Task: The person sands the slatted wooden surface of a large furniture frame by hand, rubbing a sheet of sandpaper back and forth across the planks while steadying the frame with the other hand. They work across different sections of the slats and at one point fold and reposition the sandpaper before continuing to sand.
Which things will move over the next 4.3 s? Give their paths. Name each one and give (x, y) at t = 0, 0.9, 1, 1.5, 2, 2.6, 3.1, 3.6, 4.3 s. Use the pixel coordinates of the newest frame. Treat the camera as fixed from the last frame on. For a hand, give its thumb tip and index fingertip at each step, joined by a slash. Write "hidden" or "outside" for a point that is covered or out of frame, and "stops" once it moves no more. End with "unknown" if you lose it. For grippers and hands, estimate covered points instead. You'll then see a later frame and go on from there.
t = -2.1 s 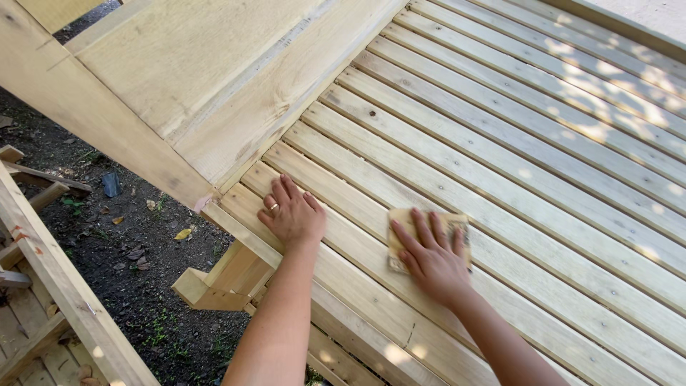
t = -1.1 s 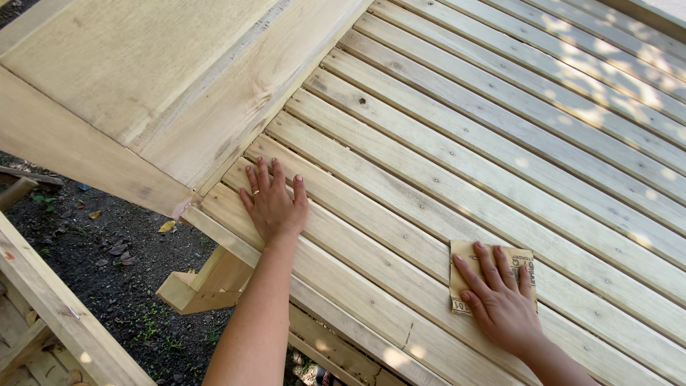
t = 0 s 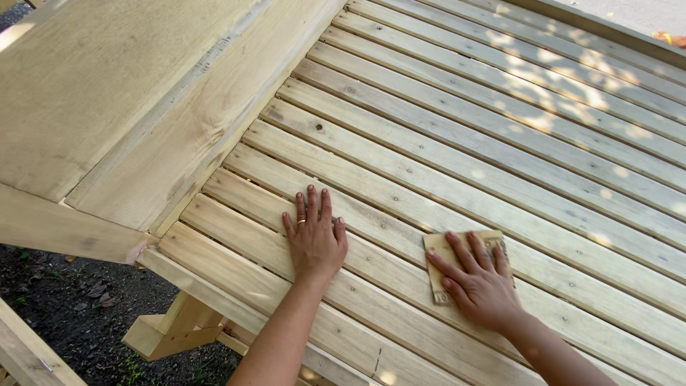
tan sandpaper sheet: (468, 266) (529, 250) (502, 225) (388, 202) (381, 208) (419, 276) (336, 165) (524, 274) (370, 163)
left hand: (341, 221)/(325, 191) (327, 216)/(309, 190) (327, 218)/(309, 192) (321, 213)/(306, 191) (326, 209)/(309, 189) (324, 215)/(308, 191) (320, 223)/(305, 193) stops
right hand: (445, 279)/(428, 253) (501, 251)/(497, 222) (474, 230)/(470, 203) (365, 216)/(352, 193) (357, 222)/(347, 198) (392, 292)/(375, 262) (311, 174)/(303, 151) (494, 277)/(489, 246) (346, 176)/(335, 159)

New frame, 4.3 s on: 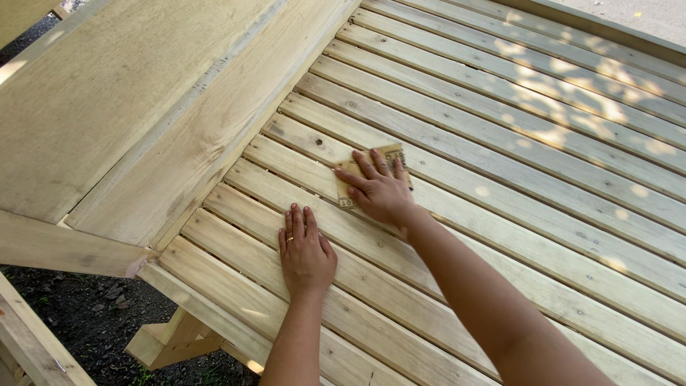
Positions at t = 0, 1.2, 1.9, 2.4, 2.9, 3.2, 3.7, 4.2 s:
tan sandpaper sheet: (373, 177) (334, 148) (379, 145) (447, 192) (435, 167) (340, 125) (509, 200) (381, 137)
left hand: (318, 234)/(305, 207) (325, 199)/(291, 178) (325, 204)/(292, 183) (323, 202)/(290, 180) (323, 206)/(290, 184) (322, 208)/(289, 186) (322, 203)/(290, 180) (325, 209)/(295, 184)
right hand: (347, 190)/(338, 172) (313, 158)/(315, 131) (359, 155)/(357, 129) (429, 207)/(421, 180) (417, 186)/(404, 160) (326, 141)/(307, 115) (485, 209)/(480, 179) (363, 152)/(356, 127)

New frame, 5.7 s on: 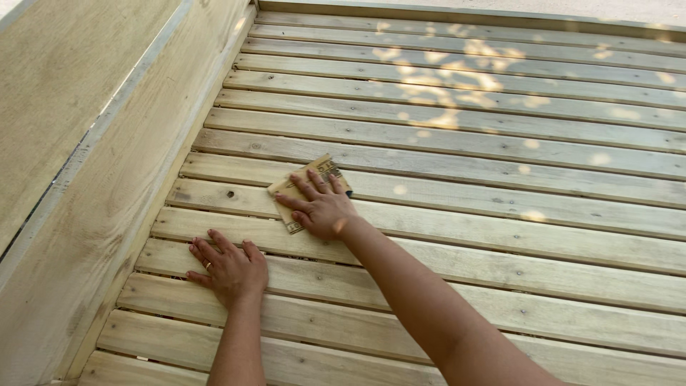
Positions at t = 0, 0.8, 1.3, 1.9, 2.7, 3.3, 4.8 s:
tan sandpaper sheet: (310, 193) (396, 264) (475, 288) (357, 329) (651, 270) (540, 258) (459, 245)
left hand: (245, 243)/(208, 232) (307, 292)/(290, 263) (334, 327)/(311, 296) (304, 334)/(294, 305) (425, 306)/(402, 277) (429, 299)/(405, 270) (427, 295)/(403, 265)
right hand: (290, 212)/(277, 196) (370, 283)/(360, 256) (448, 304)/(437, 272) (338, 380)/(321, 347) (603, 266)/(602, 237) (552, 288)/(536, 217) (481, 259)/(475, 242)

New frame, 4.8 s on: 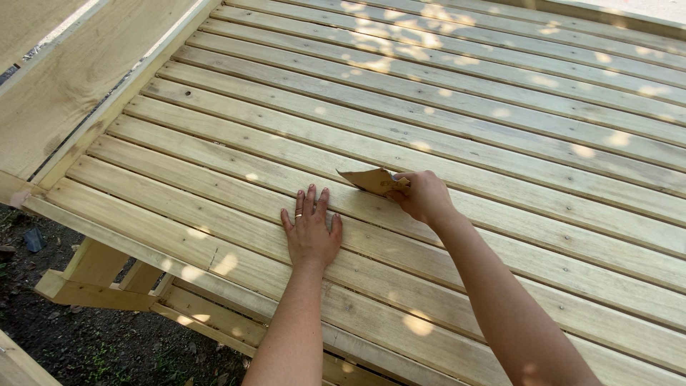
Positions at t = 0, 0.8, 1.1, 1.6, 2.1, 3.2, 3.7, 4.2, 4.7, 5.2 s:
tan sandpaper sheet: (375, 182) (405, 184) (394, 194) (372, 206) (396, 212) (357, 233) (406, 223) (390, 219) (331, 259) (351, 260)
left hand: (336, 216)/(324, 190) (336, 217)/(325, 190) (336, 215)/(325, 189) (325, 212)/(312, 186) (324, 210)/(313, 186) (307, 223)/(290, 200) (308, 222)/(292, 199) (314, 232)/(298, 202) (284, 249)/(273, 218) (286, 244)/(275, 217)
right hand: (392, 197)/(390, 183) (412, 193)/(416, 184) (404, 209)/(405, 198) (387, 225)/(388, 210) (412, 222)/(412, 214) (376, 236)/(372, 229) (413, 248)/(418, 241) (398, 231)/(401, 221) (355, 268)/(350, 259) (371, 271)/(364, 266)

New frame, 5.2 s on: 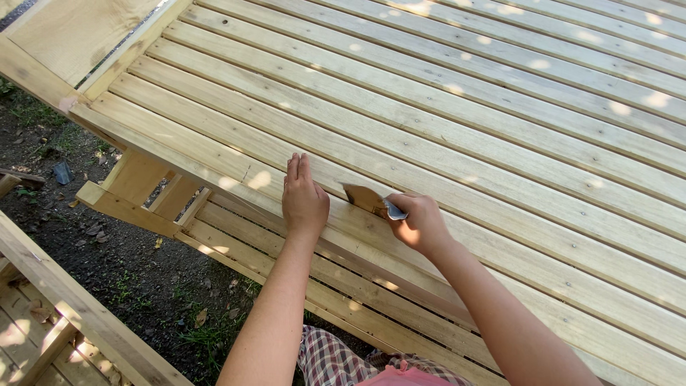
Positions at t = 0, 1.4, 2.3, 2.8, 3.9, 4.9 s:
tan sandpaper sheet: (372, 202) (407, 197) (422, 218) (420, 224) (412, 180) (465, 134)
left hand: (310, 182)/(301, 155) (312, 182)/(305, 159) (312, 184)/(306, 163) (312, 186)/(307, 168) (336, 185)/(329, 165) (335, 187)/(318, 156)
right hand: (390, 214)/(384, 208) (416, 215)/(418, 203) (427, 239)/(432, 224) (427, 239)/(434, 238) (441, 190)/(438, 183) (461, 155)/(470, 155)

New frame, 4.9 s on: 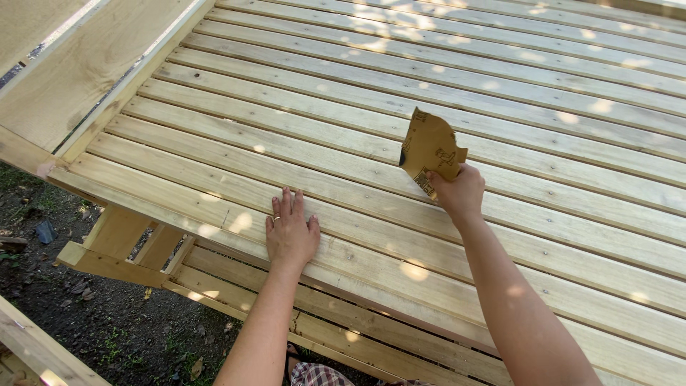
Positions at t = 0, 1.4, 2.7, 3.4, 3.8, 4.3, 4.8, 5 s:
tan sandpaper sheet: (431, 153) (477, 210) (408, 212) (486, 200) (445, 229) (413, 205) (404, 192) (498, 220)
left hand: (314, 217)/(296, 189) (409, 191)/(405, 190) (354, 162)/(359, 144) (355, 155)/(350, 131) (353, 151)/(345, 129) (354, 149)/(349, 125) (360, 144)/(356, 121) (363, 144)/(357, 121)
right hand: (429, 173)/(439, 172) (508, 228)/(511, 219) (385, 203)/(410, 180) (470, 180)/(506, 167) (421, 219)/(446, 190) (389, 199)/(408, 176) (380, 188)/(399, 163) (478, 208)/(506, 185)

